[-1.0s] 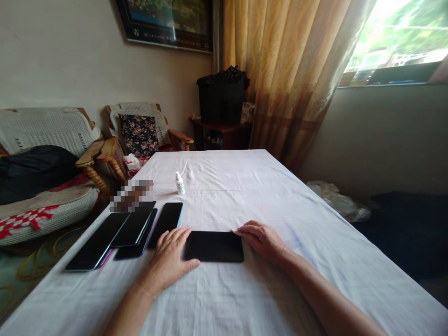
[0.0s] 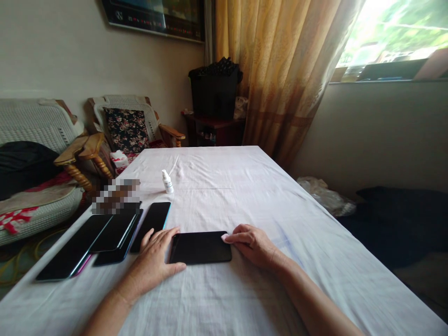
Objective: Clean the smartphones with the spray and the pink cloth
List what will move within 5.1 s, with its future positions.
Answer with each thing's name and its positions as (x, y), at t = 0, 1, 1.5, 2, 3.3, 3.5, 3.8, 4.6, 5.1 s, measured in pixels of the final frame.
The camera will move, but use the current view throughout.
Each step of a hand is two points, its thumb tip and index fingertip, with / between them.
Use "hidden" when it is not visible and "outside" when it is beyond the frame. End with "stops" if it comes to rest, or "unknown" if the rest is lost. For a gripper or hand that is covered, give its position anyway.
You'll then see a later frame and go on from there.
black smartphone: (201, 247) (200, 242) (203, 238) (204, 238) (202, 249) (203, 251) (202, 251) (207, 246) (207, 245)
pink cloth: (226, 238) (227, 226) (225, 219) (227, 215) (226, 234) (217, 236) (210, 238) (238, 227) hidden
left hand: (178, 260)/(180, 231) (180, 258)/(181, 228) (184, 253)/(182, 229) (187, 249)/(187, 231) (172, 250)/(178, 249) (174, 255)/(179, 255) (176, 255)/(181, 256) (178, 251)/(182, 251) (202, 274)/(211, 260)
right hand: (232, 240)/(223, 242) (233, 234)/(222, 226) (234, 230)/(221, 218) (235, 227)/(223, 215) (238, 243)/(224, 233) (231, 247)/(216, 235) (226, 252)/(207, 238) (247, 241)/(237, 226) (223, 219)/(220, 215)

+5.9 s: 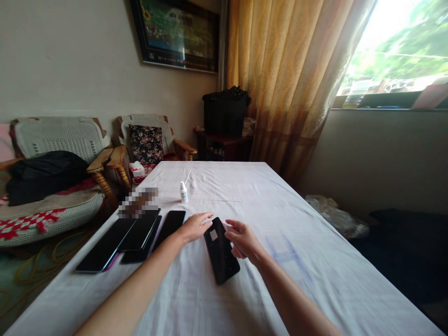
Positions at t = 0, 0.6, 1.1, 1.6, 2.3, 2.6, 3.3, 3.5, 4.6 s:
black smartphone: (222, 250) (210, 240) (216, 248) (217, 248) (216, 248) (215, 249) (216, 249) (214, 251) (219, 248)
pink cloth: hidden (231, 215) (234, 232) (238, 233) (227, 234) (218, 238) (224, 237) (215, 239) (197, 245)
left hand: (210, 221)/(215, 216) (192, 227)/(190, 222) (196, 249)/(193, 249) (196, 249)/(194, 250) (193, 249)/(196, 248) (194, 250)/(197, 249) (194, 250)/(197, 250) (195, 251)/(197, 249) (196, 252)/(192, 256)
right hand: (227, 233)/(225, 221) (233, 220)/(231, 217) (244, 244)/(234, 232) (245, 248)/(236, 234) (237, 254)/(225, 233) (229, 258)/(215, 237) (235, 256)/(222, 234) (227, 261)/(211, 239) (209, 262)/(195, 246)

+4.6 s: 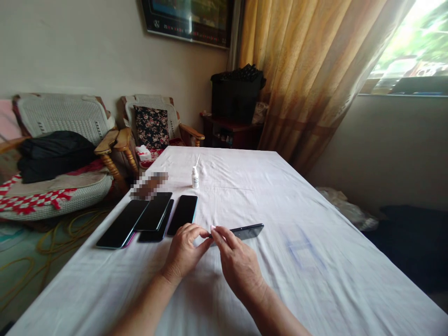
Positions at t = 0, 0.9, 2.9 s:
pink cloth: (213, 229) (225, 228) (256, 256)
right hand: (225, 245)/(211, 229) (236, 245)/(223, 228) (260, 229)/(253, 220)

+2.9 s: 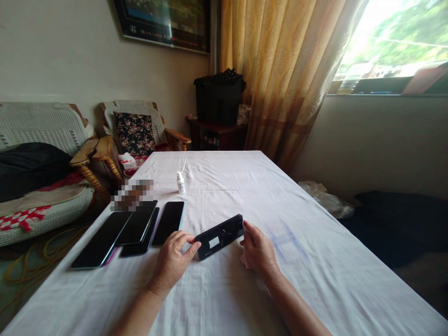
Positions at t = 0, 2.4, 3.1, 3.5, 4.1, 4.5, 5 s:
black smartphone: (219, 237) (228, 220) (230, 220) (232, 219) (230, 221) (225, 231) (220, 232)
pink cloth: (244, 257) (242, 200) (233, 200) (236, 199) (250, 199) (242, 213) (230, 221)
left hand: (197, 240)/(195, 244) (221, 214)/(222, 214) (228, 211)/(227, 212) (230, 211)/(231, 211) (217, 233)/(219, 232) (214, 234)/(215, 235) (203, 242)/(204, 241)
right hand: (246, 229)/(240, 221) (248, 209)/(241, 197) (244, 215)/(231, 200) (247, 213)/(233, 199) (257, 211)/(249, 199) (247, 218)/(241, 211) (240, 230)/(227, 219)

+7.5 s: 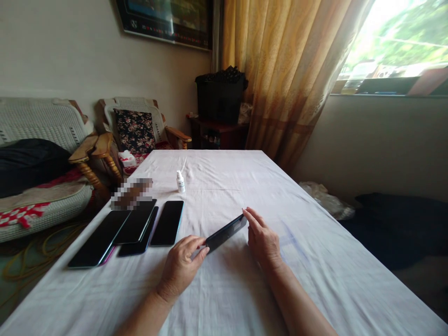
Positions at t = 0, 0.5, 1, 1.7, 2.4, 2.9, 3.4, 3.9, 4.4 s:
pink cloth: (245, 211) (245, 211) (243, 211) (251, 216) (244, 217) (280, 232) (268, 238) (267, 246) (256, 240)
left hand: (205, 246)/(208, 244) (208, 245)/(211, 236) (206, 243)/(210, 236) (203, 242)/(208, 237) (204, 244)/(209, 238) (198, 241)/(203, 236) stops
right hand: (253, 225)/(242, 210) (252, 226)/(243, 211) (251, 227)/(241, 212) (253, 217)/(252, 213) (250, 223)/(241, 217) (271, 217)/(268, 221) (268, 221)/(262, 222) (255, 225)/(255, 229) (256, 235)/(251, 237)

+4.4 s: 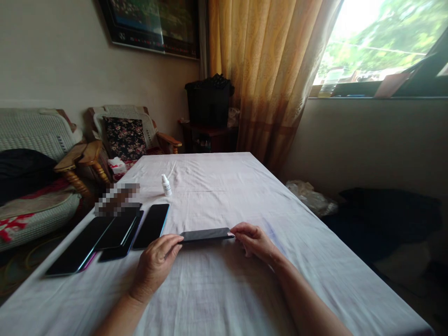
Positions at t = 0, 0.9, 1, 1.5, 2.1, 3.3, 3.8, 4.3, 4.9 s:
pink cloth: (234, 237) (235, 245) (234, 241) (233, 236) (232, 232) (230, 236) (230, 240) (230, 239) (222, 247)
left hand: (179, 244)/(183, 239) (178, 244)/(183, 239) (178, 244)/(183, 239) (177, 244)/(184, 240) (178, 244)/(185, 240) (180, 242)/(181, 239) (180, 241)/(183, 237) (186, 235)/(186, 230) (210, 269)/(198, 232)
right hand: (234, 232)/(231, 235) (232, 240)/(231, 243) (231, 238)/(230, 241) (232, 234)/(231, 238) (232, 230)/(231, 233) (230, 236)/(227, 239) (227, 240)/(226, 244) (230, 237)/(228, 241) (222, 246)/(220, 250)

